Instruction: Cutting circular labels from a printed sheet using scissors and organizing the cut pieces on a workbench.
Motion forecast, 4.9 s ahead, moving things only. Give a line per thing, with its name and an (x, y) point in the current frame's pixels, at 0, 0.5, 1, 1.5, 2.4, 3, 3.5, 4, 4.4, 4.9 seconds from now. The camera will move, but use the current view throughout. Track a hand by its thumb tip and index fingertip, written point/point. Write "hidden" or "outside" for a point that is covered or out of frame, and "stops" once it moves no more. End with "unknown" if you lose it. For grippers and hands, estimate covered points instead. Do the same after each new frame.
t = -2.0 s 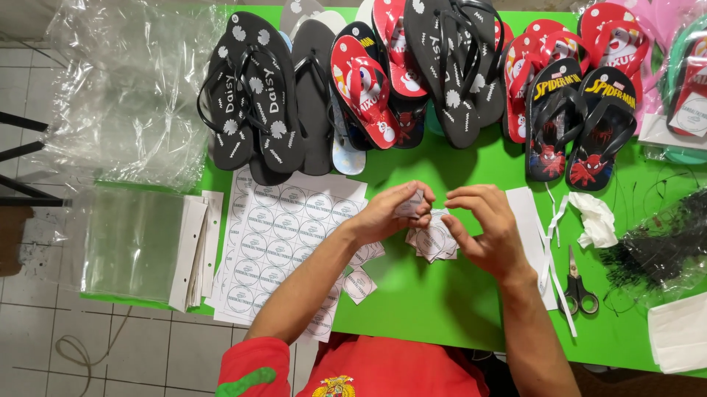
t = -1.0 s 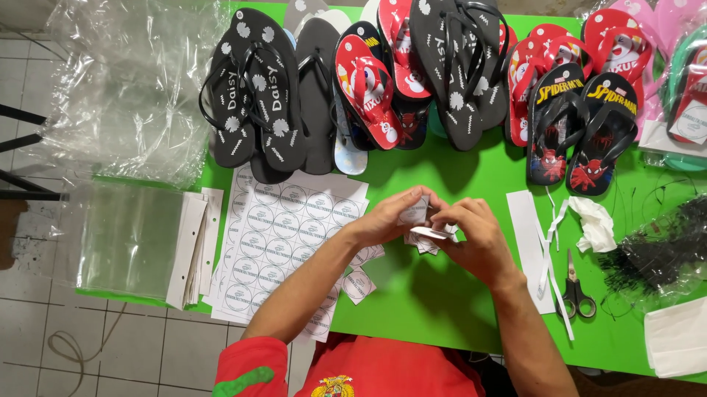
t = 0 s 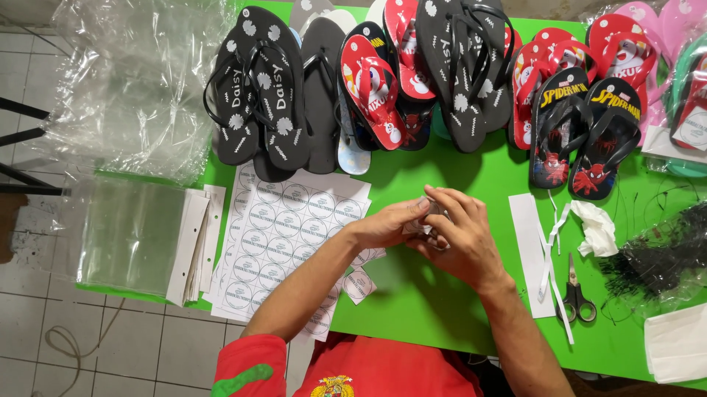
stack of cut paper labels: (424, 217) (412, 214) (404, 199) (404, 198) (421, 219) (417, 221) (408, 204) (412, 208) (419, 222) (409, 203)
cut paper label: hidden hidden hidden hidden hidden hidden (448, 231) (440, 239) (422, 221) hidden
left hand: (428, 201)/(451, 203) (425, 201)/(439, 205) (408, 175)/(433, 182) (407, 176)/(430, 183) (422, 195)/(444, 218) (406, 191)/(442, 211) (408, 175)/(429, 195) (415, 180)/(434, 201) (415, 192)/(446, 219) (408, 176)/(433, 193)
right hand: (412, 236)/(423, 223) (450, 219)/(453, 216) (435, 235)/(434, 213) (441, 224)/(441, 222) (437, 211)/(440, 215) (415, 232)/(419, 224) (443, 233)/(451, 210) (453, 240)/(455, 233) (431, 213)/(437, 212) (439, 232)/(443, 218)

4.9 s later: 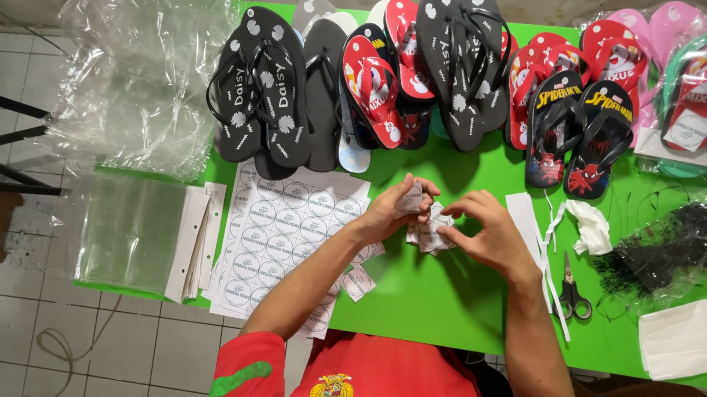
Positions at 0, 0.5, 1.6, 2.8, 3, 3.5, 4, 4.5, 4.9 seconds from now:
stack of cut paper labels: (410, 200) (404, 196) (423, 222) (414, 211) (421, 218) (402, 193) (405, 197) (420, 211) (429, 215)
cut paper label: hidden hidden hidden hidden hidden (443, 229) (444, 233) (426, 225) hidden
left hand: (410, 173)/(434, 190) (386, 162)/(431, 165) (428, 192)/(453, 205) (417, 177)/(431, 198) (421, 187)/(439, 204) (390, 160)/(414, 179) (395, 162)/(418, 186) (423, 184)/(440, 197) (430, 193)/(450, 200)
right hand: (440, 227)/(444, 213) (430, 239)/(436, 217) (433, 213)/(441, 208) (440, 220)/(450, 215) (436, 210)/(437, 210) (439, 227)/(439, 218) (432, 240)/(430, 234) (424, 229)/(425, 221) (424, 222)/(434, 205)

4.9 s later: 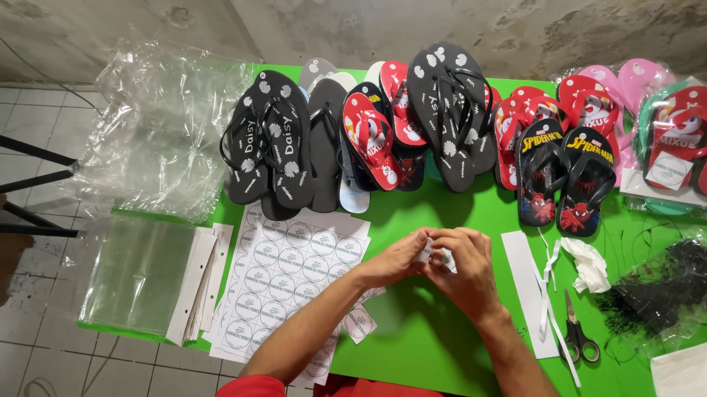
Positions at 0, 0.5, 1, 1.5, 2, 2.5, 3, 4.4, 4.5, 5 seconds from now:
stack of cut paper labels: (426, 253) (407, 239) (405, 233) (425, 245) (427, 246) (405, 237) (404, 237) (419, 248) (417, 248) (402, 239)
left hand: (427, 232)/(446, 238) (410, 215)/(424, 218) (397, 206)/(416, 224) (418, 226)/(444, 236) (428, 226)/(456, 244) (412, 227)/(426, 237) (391, 208)/(421, 234) (409, 223)/(440, 240) (411, 223)/(441, 235) (398, 210)/(413, 224)
right hand: (423, 259)/(430, 243) (439, 260)/(447, 245) (445, 270)/(447, 258) (432, 252)/(435, 242) (421, 257)/(428, 255) (447, 243)/(457, 228) (458, 231)/(458, 228) (405, 266)/(422, 225) (408, 263)/(419, 230) (445, 238)/(452, 226)

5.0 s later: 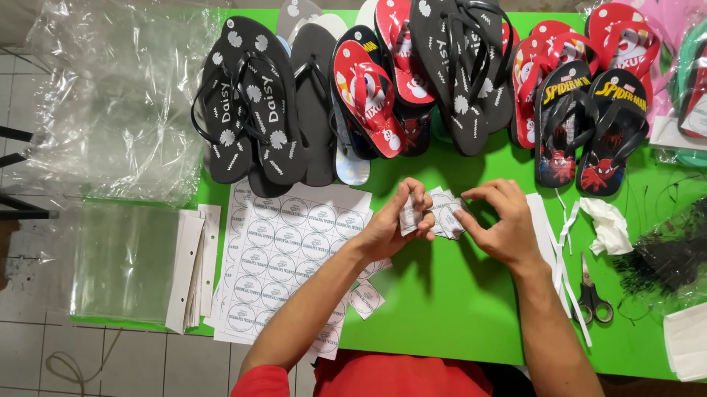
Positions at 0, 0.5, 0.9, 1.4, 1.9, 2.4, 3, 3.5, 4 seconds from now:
stack of cut paper labels: (409, 215) (410, 217) (407, 212) (420, 214) (418, 219) (421, 238) (424, 226) (421, 215) (422, 230)
cut paper label: (451, 216) (453, 196) (462, 194) (448, 226) (463, 220) (448, 237) (485, 240) (478, 231) (454, 220)
left hand: (403, 182)/(420, 197) (407, 182)/(425, 201) (408, 181)/(423, 195) (436, 203)/(449, 192) (435, 207)/(455, 202) (436, 206)/(464, 223) (432, 226)/(456, 212) (437, 212)/(442, 196) (431, 200)/(451, 210)
right hand: (456, 210)/(464, 197) (466, 195)/(470, 189) (487, 197)/(492, 182) (456, 216)/(463, 198) (475, 210)/(487, 191) (456, 224)/(466, 211) (481, 217)/(479, 210) (443, 231)/(449, 223) (468, 221)/(471, 216)

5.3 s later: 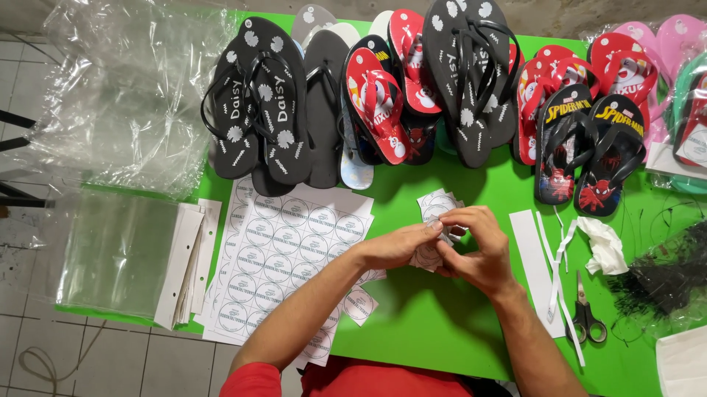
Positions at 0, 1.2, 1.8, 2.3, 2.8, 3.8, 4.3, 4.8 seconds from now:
stack of cut paper labels: (429, 251) (416, 224) (402, 224) (425, 238) (422, 240) (406, 214) stops
cut paper label: hidden (452, 215) (450, 216) (433, 230) hidden hidden hidden hidden
left hand: (447, 228)/(467, 254) (420, 201)/(436, 198) (411, 195)/(421, 203) (433, 205)/(459, 214) (431, 204)/(453, 206) (412, 190)/(429, 194) (416, 193)/(433, 198) (411, 197)/(432, 201)
right hand: (432, 238)/(442, 221) (446, 221)/(458, 199) (469, 214)/(470, 215) (445, 224)/(452, 223) (412, 254)/(426, 236) (442, 225)/(462, 205) (449, 220)/(459, 213) (453, 228)/(466, 223)

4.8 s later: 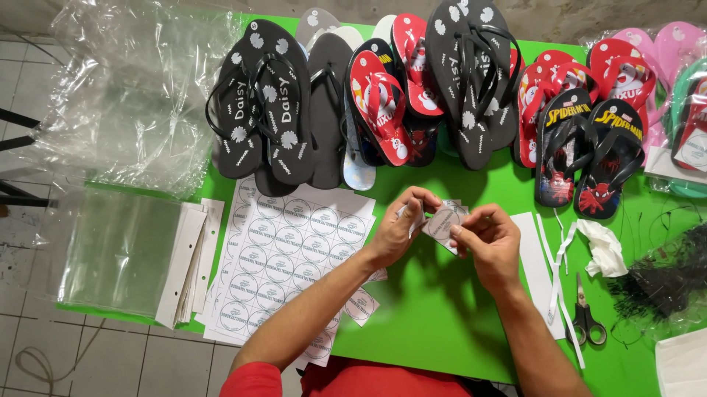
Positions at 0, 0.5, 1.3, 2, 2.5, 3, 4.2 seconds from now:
stack of cut paper labels: (409, 216) (421, 219) (406, 209) (410, 212) (406, 217) (407, 214) (431, 236)
left hand: (413, 197)/(434, 201) (433, 213)/(441, 195) (416, 200)/(429, 175) (411, 192)/(432, 184) (411, 189)/(420, 205) (419, 195)/(419, 205) (435, 207)/(459, 207)
right hand: (455, 228)/(468, 223) (436, 243)/(434, 215) (444, 227)/(460, 205) (444, 227)/(465, 199) (444, 230)/(461, 207) (472, 209)/(480, 207) (421, 256)/(432, 233)

